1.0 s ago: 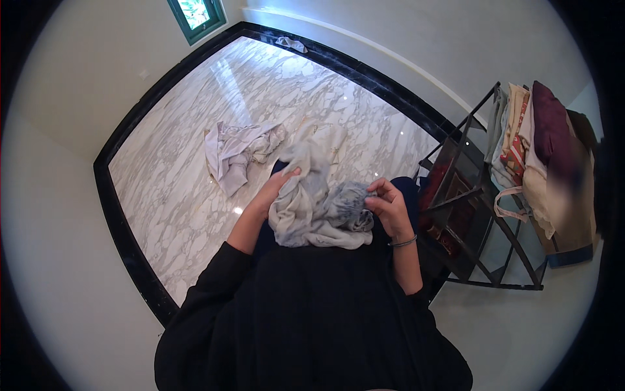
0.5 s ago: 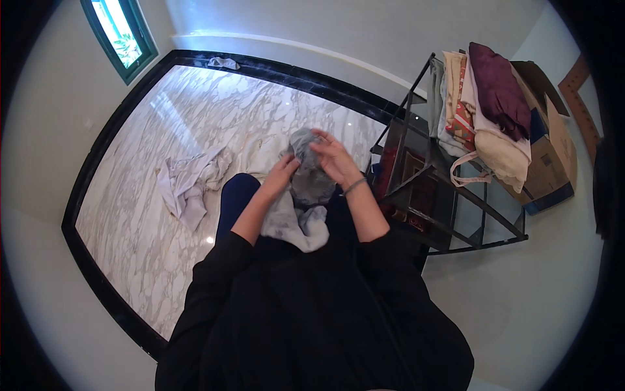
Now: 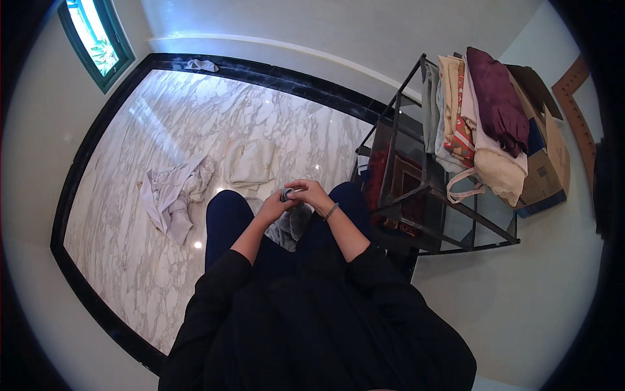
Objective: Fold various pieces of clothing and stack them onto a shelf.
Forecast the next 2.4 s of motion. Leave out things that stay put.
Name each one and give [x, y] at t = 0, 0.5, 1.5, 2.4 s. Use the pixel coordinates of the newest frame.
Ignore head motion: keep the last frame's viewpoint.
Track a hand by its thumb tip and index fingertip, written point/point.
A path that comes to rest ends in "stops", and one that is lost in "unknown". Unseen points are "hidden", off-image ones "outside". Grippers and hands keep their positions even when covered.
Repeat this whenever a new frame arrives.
grey tie-dye garment: [287, 221] [285, 219] [270, 201] [273, 211]
left hand: [297, 199]/[291, 193] [290, 193]/[287, 187] [173, 171]/[175, 167] [115, 187]/[119, 185]
right hand: [289, 193]/[286, 184] [290, 190]/[286, 182] [330, 179]/[335, 176] [419, 163]/[424, 153]

